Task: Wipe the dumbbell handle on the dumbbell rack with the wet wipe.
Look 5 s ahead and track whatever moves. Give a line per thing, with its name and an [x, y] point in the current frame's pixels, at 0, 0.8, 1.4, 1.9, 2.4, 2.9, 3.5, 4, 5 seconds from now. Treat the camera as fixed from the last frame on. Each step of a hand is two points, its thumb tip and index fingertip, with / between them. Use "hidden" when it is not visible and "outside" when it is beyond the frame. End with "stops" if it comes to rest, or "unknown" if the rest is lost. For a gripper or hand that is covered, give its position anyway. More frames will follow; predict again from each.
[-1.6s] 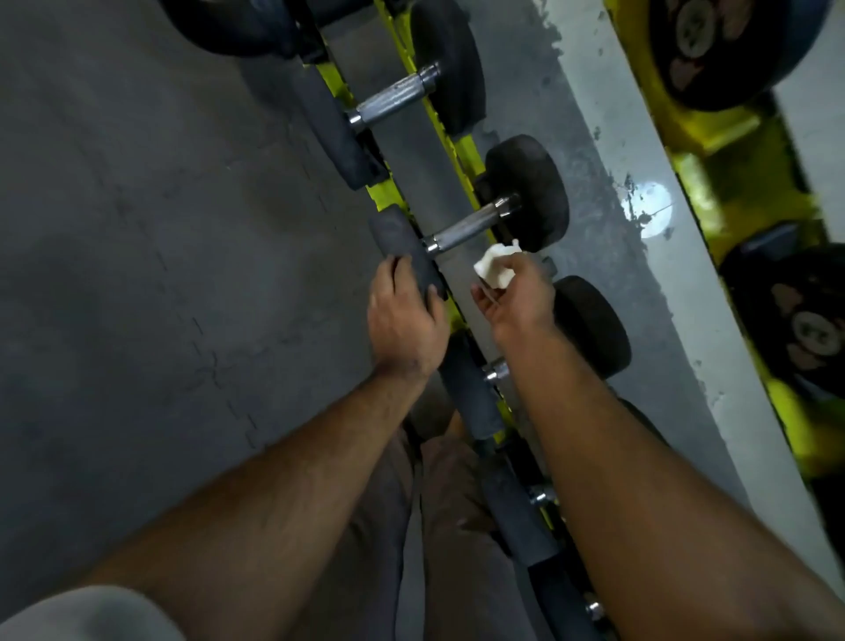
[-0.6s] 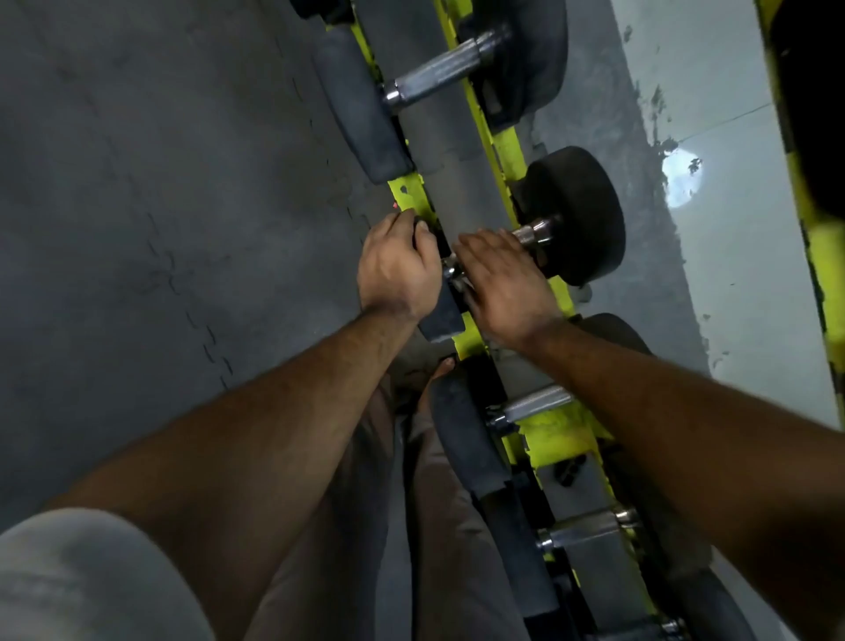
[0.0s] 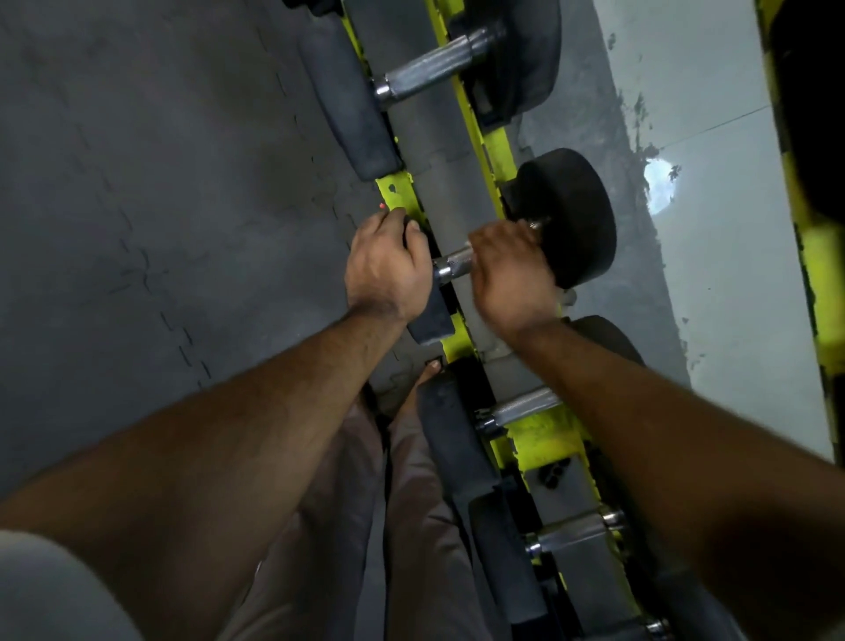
white wet wipe: hidden [490, 242] [484, 248] [480, 252] [477, 251] [483, 243] [509, 265] [511, 256] [467, 248]
left hand: [408, 224]/[408, 227] [438, 242]/[424, 237] [431, 239]/[426, 239] [429, 235]/[424, 237] [429, 233]/[423, 243] [433, 232]/[427, 239] [431, 233]/[425, 235] [430, 240]/[424, 247] [435, 239]/[427, 237]
right hand: [481, 264]/[476, 246] [490, 267]/[498, 229] [484, 290]/[489, 241] [466, 307]/[472, 252] [488, 298]/[495, 247] [484, 292]/[481, 245] [518, 276]/[511, 255] [501, 232]/[504, 233] [476, 245]/[465, 252]

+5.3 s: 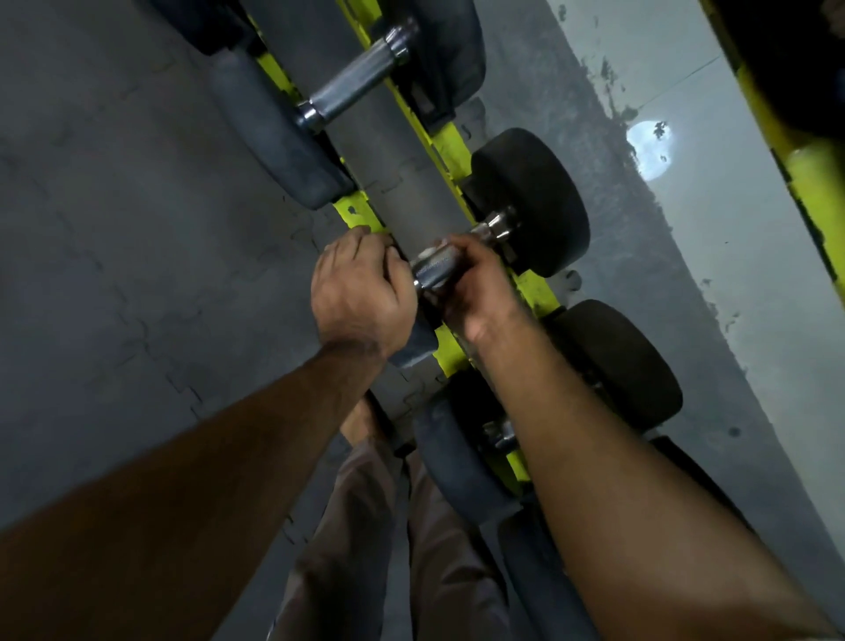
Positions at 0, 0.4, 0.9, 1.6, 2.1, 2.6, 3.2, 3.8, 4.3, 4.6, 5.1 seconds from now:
white wet wipe: [429, 252] [460, 230] [465, 225] [465, 227] [472, 271] [482, 331] [519, 406] [521, 409] [528, 411] [538, 404] [526, 408]
left hand: [389, 254]/[385, 257] [390, 256]/[385, 262] [393, 256]/[385, 264] [390, 256]/[382, 266] [392, 250]/[378, 250] [426, 353]/[414, 329] [464, 424]/[455, 424] [464, 427]/[455, 419] [465, 426]/[454, 412] [464, 427]/[453, 410] [474, 428]/[454, 402]
right hand: [447, 239]/[435, 247] [459, 227]/[460, 230] [475, 219]/[470, 228] [464, 243]/[460, 232] [416, 281]/[409, 277] [486, 343]/[487, 316] [539, 411]/[513, 396] [525, 445]/[529, 397] [539, 436]/[534, 392] [553, 436]/[543, 391] [519, 463]/[510, 418]

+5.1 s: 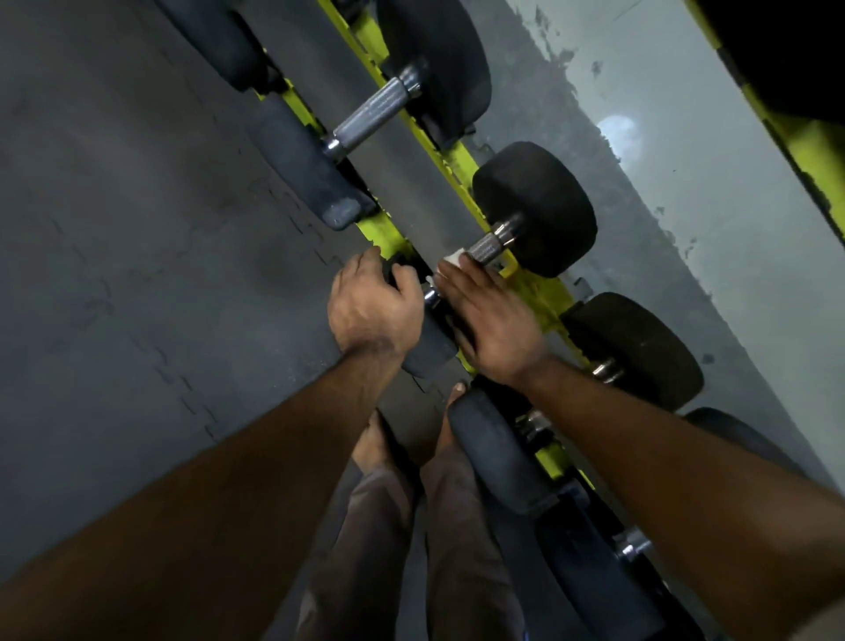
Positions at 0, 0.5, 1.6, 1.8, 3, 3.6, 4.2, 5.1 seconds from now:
white wet wipe: [454, 259] [480, 247] [437, 285] [476, 254] [504, 285] [473, 279] [470, 282] [476, 236]
right hand: [454, 318]/[441, 272] [490, 303]/[471, 250] [462, 329]/[437, 288] [490, 307]/[477, 255] [509, 294]/[508, 274] [465, 250]/[472, 257] [469, 254]/[459, 258] [472, 228]/[470, 233]

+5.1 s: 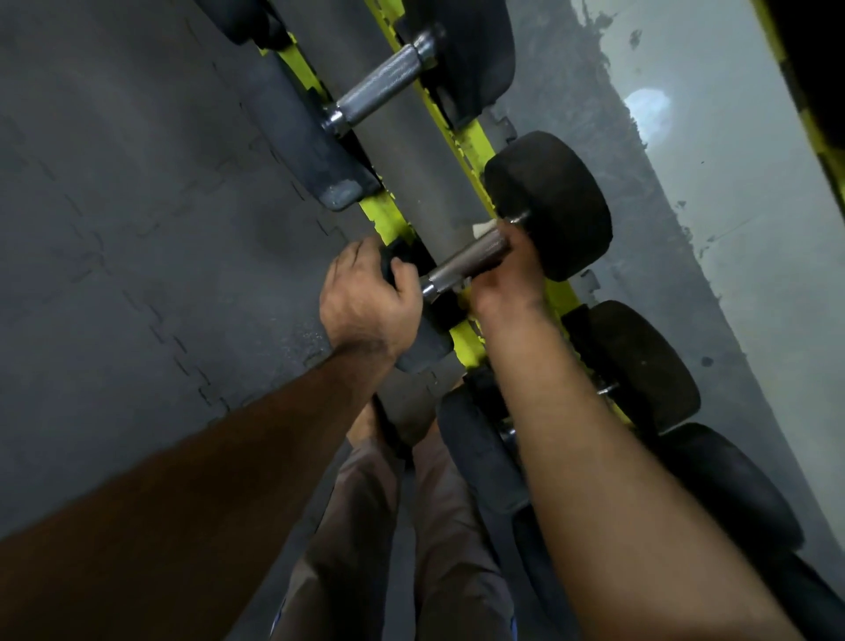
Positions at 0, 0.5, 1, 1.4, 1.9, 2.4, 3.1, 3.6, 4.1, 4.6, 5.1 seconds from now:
white wet wipe: [483, 230] [480, 274] [474, 278] [453, 291] [454, 297] [524, 366] [518, 414] [537, 413] [534, 404] [568, 397] [576, 393]
left hand: [396, 261]/[382, 248] [395, 261]/[380, 246] [395, 260]/[380, 243] [391, 259]/[384, 259] [397, 258]/[384, 272] [445, 391]/[437, 359] [495, 423]/[471, 405] stops
right hand: [480, 221]/[476, 225] [475, 255]/[478, 247] [461, 259]/[459, 263] [453, 277]/[458, 287] [451, 301]/[446, 296] [524, 364]/[522, 348] [539, 423]/[515, 403] [557, 423]/[546, 390] [551, 444]/[521, 410] [552, 452]/[558, 397] [565, 440]/[576, 389]

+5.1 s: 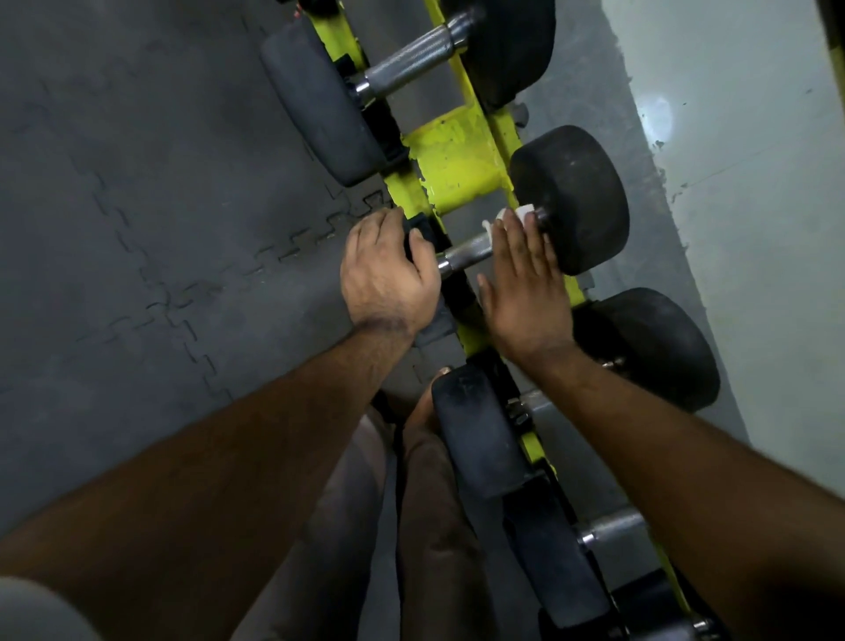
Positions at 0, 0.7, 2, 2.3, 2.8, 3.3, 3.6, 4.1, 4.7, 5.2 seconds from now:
white wet wipe: [507, 218] [484, 235] [496, 230] [486, 264] [512, 259] [499, 254] [470, 253] [483, 227] [495, 222] [480, 227]
right hand: [490, 271]/[508, 219] [481, 300]/[472, 243] [512, 265]/[501, 226] [511, 272]/[497, 252] [513, 265]/[510, 248] [501, 223]/[483, 231] [506, 223]/[466, 238] [497, 210]/[487, 225] [494, 215]/[498, 219] [497, 209]/[495, 221]

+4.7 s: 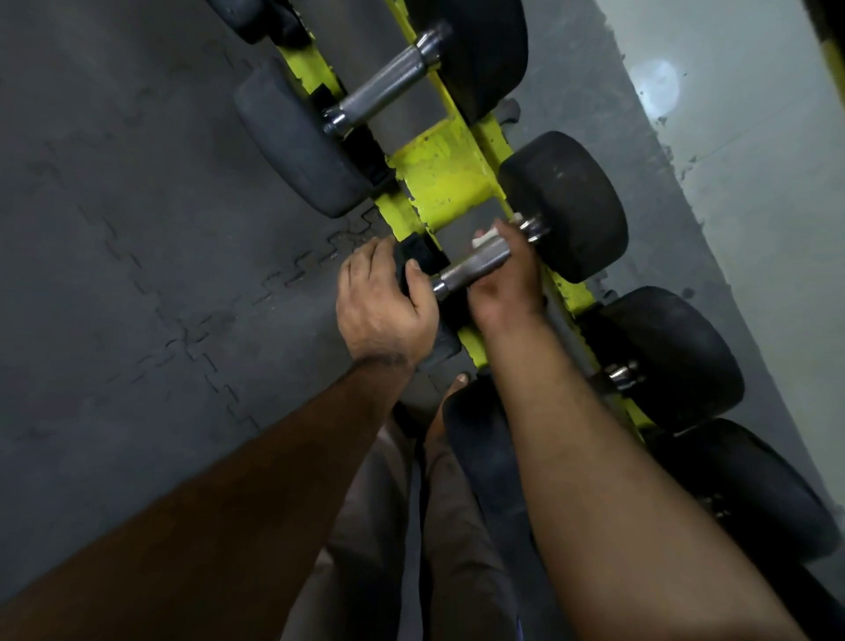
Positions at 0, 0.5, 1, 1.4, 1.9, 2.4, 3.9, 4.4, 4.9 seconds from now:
white wet wipe: [488, 237] [474, 244] [450, 275] [466, 296] [525, 356] [549, 412] [599, 387] [583, 394] [545, 422]
left hand: [407, 262]/[387, 243] [408, 263]/[387, 242] [408, 262]/[388, 245] [413, 266]/[394, 254] [453, 382]/[445, 364] [509, 421]/[492, 413] stops
right hand: [487, 228]/[491, 234] [489, 223]/[487, 237] [443, 269]/[437, 273] [465, 300]/[460, 288] [527, 362]/[517, 342] [567, 416]/[542, 403] [574, 432]/[590, 384] [580, 431]/[591, 385] [559, 466]/[540, 432]

